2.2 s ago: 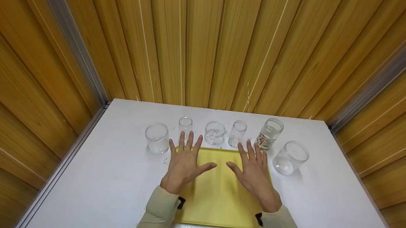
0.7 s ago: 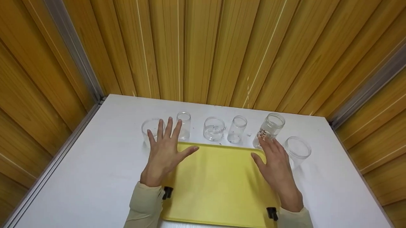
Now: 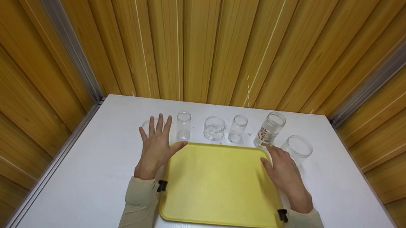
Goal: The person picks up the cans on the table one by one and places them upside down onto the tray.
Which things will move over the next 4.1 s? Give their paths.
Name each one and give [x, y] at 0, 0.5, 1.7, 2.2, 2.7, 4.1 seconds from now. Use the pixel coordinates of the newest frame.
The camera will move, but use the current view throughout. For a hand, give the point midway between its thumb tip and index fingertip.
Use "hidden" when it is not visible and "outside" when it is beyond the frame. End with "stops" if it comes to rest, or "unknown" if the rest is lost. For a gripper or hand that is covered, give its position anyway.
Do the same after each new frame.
left hand: [182, 131] [176, 127] [169, 128] [169, 129] [165, 126] [165, 127]
right hand: [268, 154] [274, 167] [276, 176] stops

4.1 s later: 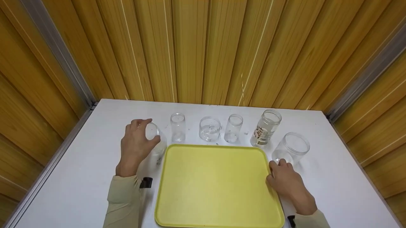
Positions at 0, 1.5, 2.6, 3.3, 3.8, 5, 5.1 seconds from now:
wide clear plastic jar: [153, 137] [174, 131] [192, 134] [200, 137] [205, 137] stops
left hand: [158, 130] [168, 123] [182, 127] [189, 128] [194, 129] stops
right hand: [273, 175] [273, 175] [274, 175] [274, 175] [274, 175] [268, 164] [268, 162]

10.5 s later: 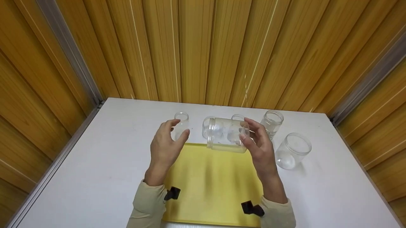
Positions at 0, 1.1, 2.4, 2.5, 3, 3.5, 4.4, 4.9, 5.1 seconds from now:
wide clear plastic jar: [228, 135] [234, 135] [242, 137] [242, 137] [244, 138] [243, 141] [249, 145] [250, 147] [251, 148]
left hand: [187, 128] [176, 139] [169, 150] [169, 151] [170, 153] stops
right hand: [247, 130] [251, 129] [254, 130] [252, 131] [253, 133] [250, 136] [253, 140] stops

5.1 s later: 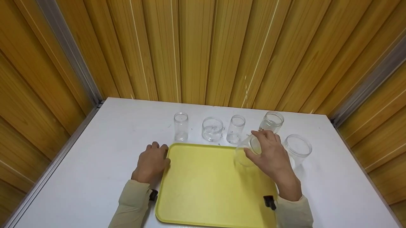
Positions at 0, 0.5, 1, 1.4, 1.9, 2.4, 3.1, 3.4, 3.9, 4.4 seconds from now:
wide clear plastic jar: [251, 149] [251, 152] [252, 153] [253, 154] [255, 155] [258, 156] stops

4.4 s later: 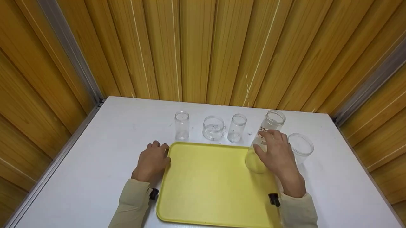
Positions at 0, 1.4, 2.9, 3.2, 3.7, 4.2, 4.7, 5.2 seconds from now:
right hand: [261, 142] [288, 139] [293, 139] [294, 139] [296, 138] [300, 135] [302, 133] [309, 133]

